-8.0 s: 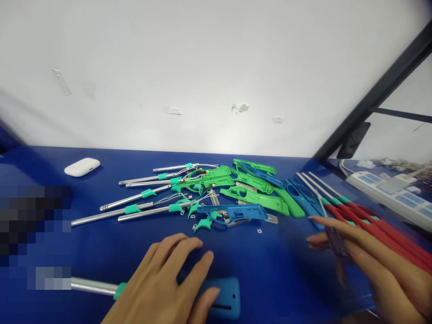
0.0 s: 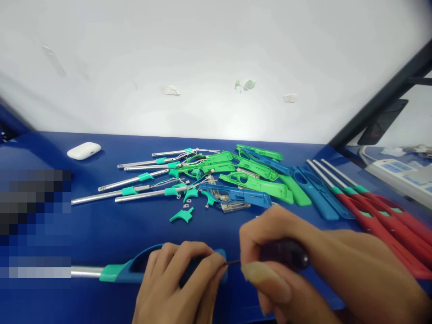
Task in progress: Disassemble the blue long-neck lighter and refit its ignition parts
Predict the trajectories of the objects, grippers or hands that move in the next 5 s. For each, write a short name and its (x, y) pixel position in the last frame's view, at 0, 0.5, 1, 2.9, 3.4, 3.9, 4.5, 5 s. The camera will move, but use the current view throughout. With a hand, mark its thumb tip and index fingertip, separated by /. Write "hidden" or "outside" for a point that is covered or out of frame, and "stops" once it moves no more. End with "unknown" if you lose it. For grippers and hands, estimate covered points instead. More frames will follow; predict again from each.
blue long-neck lighter: hidden hidden (160, 263) (153, 272) stops
red-handled screwdriver: (270, 254) (270, 244) (265, 237) (241, 262) (240, 277) (237, 268) (240, 262) (233, 281)

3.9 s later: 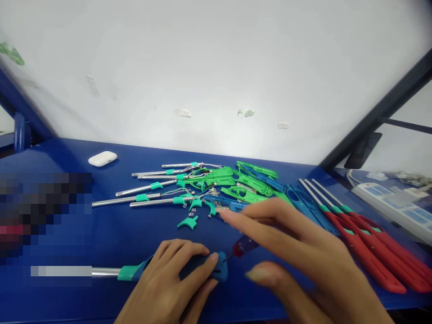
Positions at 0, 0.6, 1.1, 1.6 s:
right hand: (244, 260)/(219, 225) (255, 252)/(230, 235) (245, 272)/(217, 234) (242, 251)/(235, 243)

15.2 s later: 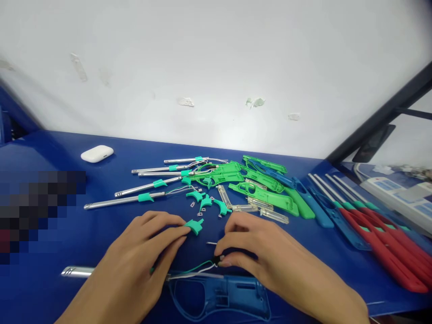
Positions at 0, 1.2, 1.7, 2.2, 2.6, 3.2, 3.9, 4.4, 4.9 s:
metal lighter neck with teal collar and wires: (138, 274) (134, 262) (136, 262) (139, 266) (139, 266) (139, 264) (143, 250) stops
teal trigger: (195, 226) hidden hidden (208, 282) (208, 286) (208, 284) (208, 281) (210, 283) hidden
right hand: (222, 257)/(216, 265) (230, 266)/(222, 269) (227, 283)/(221, 281) (226, 286)/(227, 291) (224, 289)/(228, 301) (224, 293)/(231, 303) (226, 285)/(226, 292) (229, 281)/(227, 286) (229, 288)/(228, 295)

